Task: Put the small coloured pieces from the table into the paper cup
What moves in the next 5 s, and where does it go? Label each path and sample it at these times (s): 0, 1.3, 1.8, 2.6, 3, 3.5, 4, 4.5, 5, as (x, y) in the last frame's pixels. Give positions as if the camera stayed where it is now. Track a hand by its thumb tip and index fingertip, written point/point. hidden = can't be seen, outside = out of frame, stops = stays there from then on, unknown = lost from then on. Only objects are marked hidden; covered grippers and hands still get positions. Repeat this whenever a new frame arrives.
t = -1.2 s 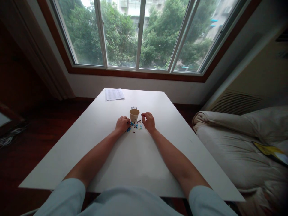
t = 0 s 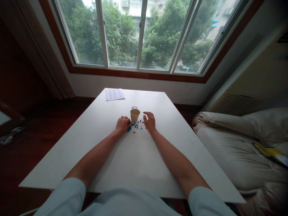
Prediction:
left hand: (130, 123)/(130, 124) (132, 112)/(132, 111) (129, 112)/(131, 109) (122, 131)/(120, 129) (120, 127)/(120, 127) (123, 121)/(123, 122) (125, 119)/(125, 120) (128, 113)/(127, 116) (128, 114)/(127, 113)
right hand: (145, 116)/(143, 113) (144, 119)/(143, 119) (145, 118)/(143, 117) (139, 118)/(137, 117) (131, 132)/(132, 131) (133, 126)/(133, 126) (137, 120)/(136, 121) (144, 116)/(142, 115) (145, 116)/(143, 115)

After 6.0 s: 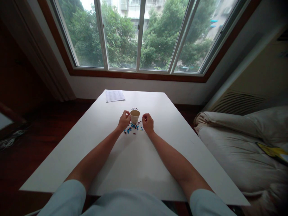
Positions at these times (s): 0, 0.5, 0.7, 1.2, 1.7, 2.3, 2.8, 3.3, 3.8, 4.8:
left hand: (131, 116)/(130, 115) (132, 116)/(134, 114) (133, 116)/(135, 112) unknown

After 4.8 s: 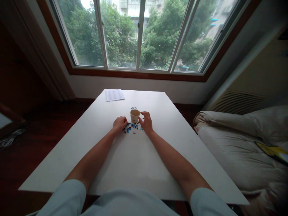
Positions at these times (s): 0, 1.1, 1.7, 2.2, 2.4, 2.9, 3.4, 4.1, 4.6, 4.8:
left hand: (128, 122)/(126, 123) (128, 125)/(129, 124) (129, 124)/(130, 124) (128, 123)/(129, 124) (128, 124)/(129, 124) (126, 123)/(128, 123) (126, 119)/(129, 119) (129, 113)/(131, 112) (136, 125)/(137, 126) (137, 128)/(137, 127)
right hand: (140, 118)/(141, 114) (136, 125)/(135, 124) (136, 126)/(135, 125) (137, 126)/(137, 126) (136, 127)/(136, 126) (139, 122)/(139, 122) (145, 118)/(144, 117) (146, 117)/(144, 115) (142, 112)/(140, 109) (143, 113)/(141, 113)

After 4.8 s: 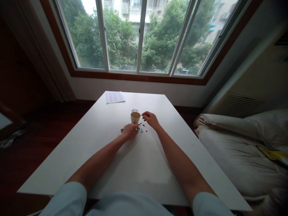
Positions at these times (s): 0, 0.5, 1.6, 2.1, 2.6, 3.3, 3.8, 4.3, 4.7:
left hand: (138, 130)/(138, 130) (136, 130)/(137, 130) (138, 127)/(138, 128) (136, 121)/(136, 120) (134, 117)/(134, 115) (131, 116)/(134, 113) (125, 123)/(125, 123) (124, 129)/(124, 128) (123, 129)/(123, 129)
right hand: (144, 116)/(142, 116) (143, 133)/(142, 132) (145, 129)/(144, 129) (148, 123)/(147, 122) (149, 122)/(148, 122) (148, 122)/(148, 122) (146, 118)/(146, 117) (142, 115)/(140, 114) (141, 114)/(139, 114)

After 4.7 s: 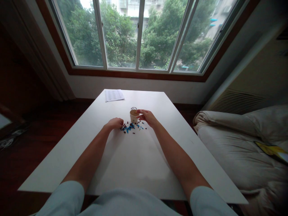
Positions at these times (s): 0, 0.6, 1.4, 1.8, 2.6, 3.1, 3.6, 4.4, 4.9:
left hand: (121, 127)/(122, 126) (121, 125)/(122, 125) (122, 126)/(123, 125) (121, 126)/(123, 126) (126, 120)/(127, 121) (130, 118)/(131, 118) (132, 112)/(133, 110) (127, 130)/(128, 130) (128, 129)/(129, 129)
right hand: (139, 111)/(138, 112) (141, 127)/(141, 128) (143, 124)/(142, 124) (143, 118)/(143, 117) (139, 112)/(137, 111) (143, 111)/(140, 111) (146, 112)/(144, 113) (146, 114)/(145, 115) (146, 116)/(146, 116)

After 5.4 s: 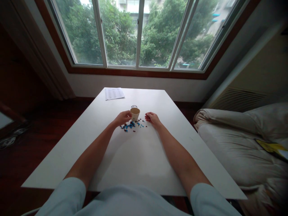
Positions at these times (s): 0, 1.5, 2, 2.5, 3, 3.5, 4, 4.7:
left hand: (131, 119)/(132, 118) (128, 114)/(129, 113) (125, 121)/(123, 121) (126, 119)/(127, 118) (132, 126)/(134, 122) (134, 132)/(136, 123) (135, 127)/(136, 123) (127, 130)/(130, 120)
right hand: (147, 114)/(146, 115) (144, 118)/(145, 118) (142, 122)/(142, 121) (142, 120)/(139, 119) (139, 124)/(136, 124) (143, 121)/(139, 121) (142, 121)/(139, 122) (142, 126)/(143, 124)

